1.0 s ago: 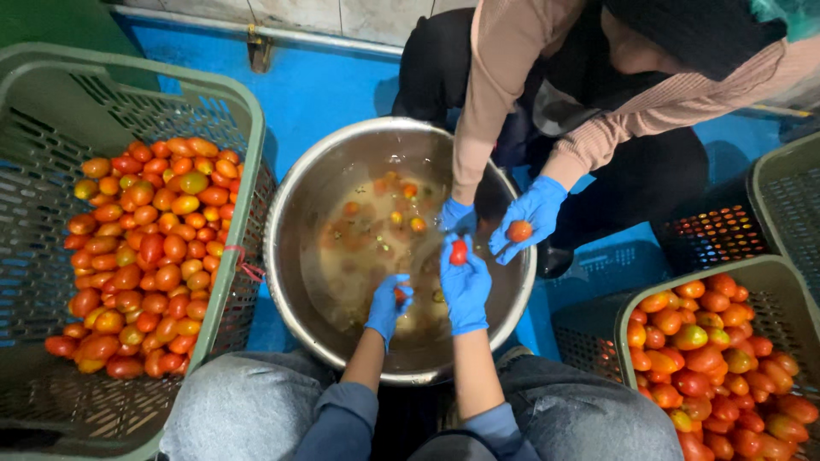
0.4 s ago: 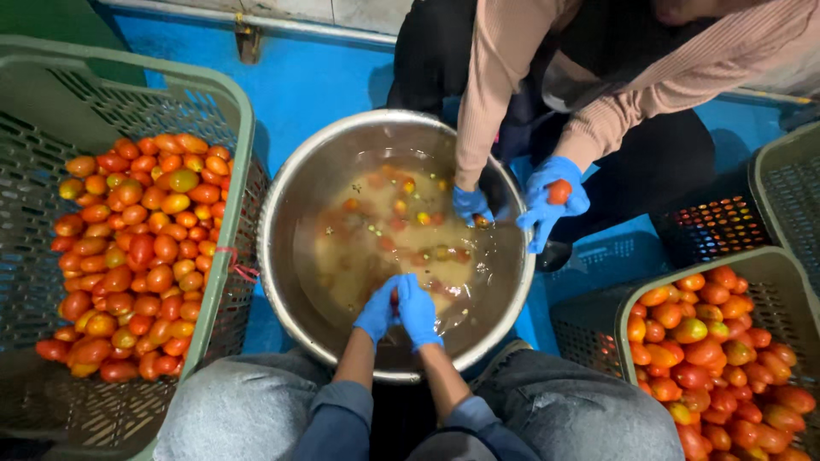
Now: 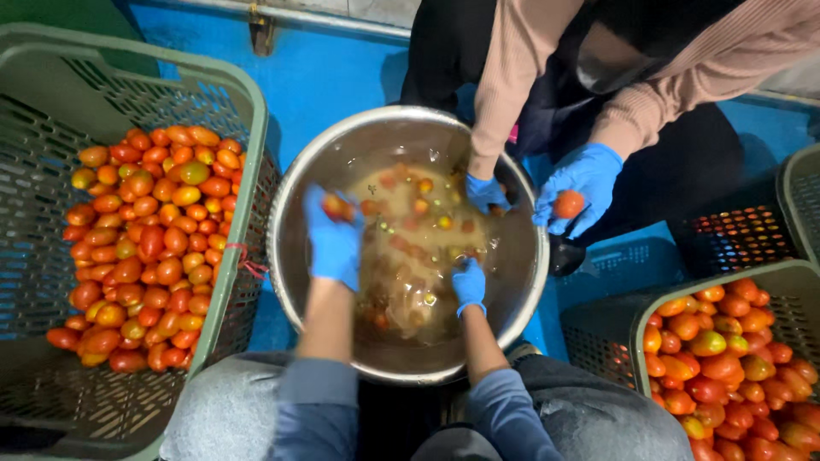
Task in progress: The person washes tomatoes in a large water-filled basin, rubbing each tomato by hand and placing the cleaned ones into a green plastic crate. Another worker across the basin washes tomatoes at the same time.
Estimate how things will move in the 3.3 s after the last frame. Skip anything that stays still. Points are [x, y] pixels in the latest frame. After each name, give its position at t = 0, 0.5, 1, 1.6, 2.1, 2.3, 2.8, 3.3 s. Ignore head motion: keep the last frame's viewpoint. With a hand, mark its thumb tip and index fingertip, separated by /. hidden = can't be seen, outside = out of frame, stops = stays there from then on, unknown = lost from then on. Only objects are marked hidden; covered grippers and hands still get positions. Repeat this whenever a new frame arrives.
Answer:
red tomato: [333, 205] [210, 240] [62, 282] stops
orange tomato: hidden hidden hidden [419, 277] [396, 283] [384, 283] [355, 281] [325, 280]
left hand: [310, 184]/[323, 201] [121, 181]/[34, 200] [357, 198]/[352, 184] [425, 275]/[417, 253] [387, 257]/[396, 260] [364, 253]/[360, 255] [325, 274]/[326, 269] [293, 273]/[294, 264]
right hand: [450, 252]/[460, 240] [426, 264]/[430, 255] [413, 300]/[420, 302] [421, 253]/[411, 258] [416, 268]/[410, 259] [408, 280]/[406, 277] [367, 333]/[362, 309] [345, 292]/[352, 276]

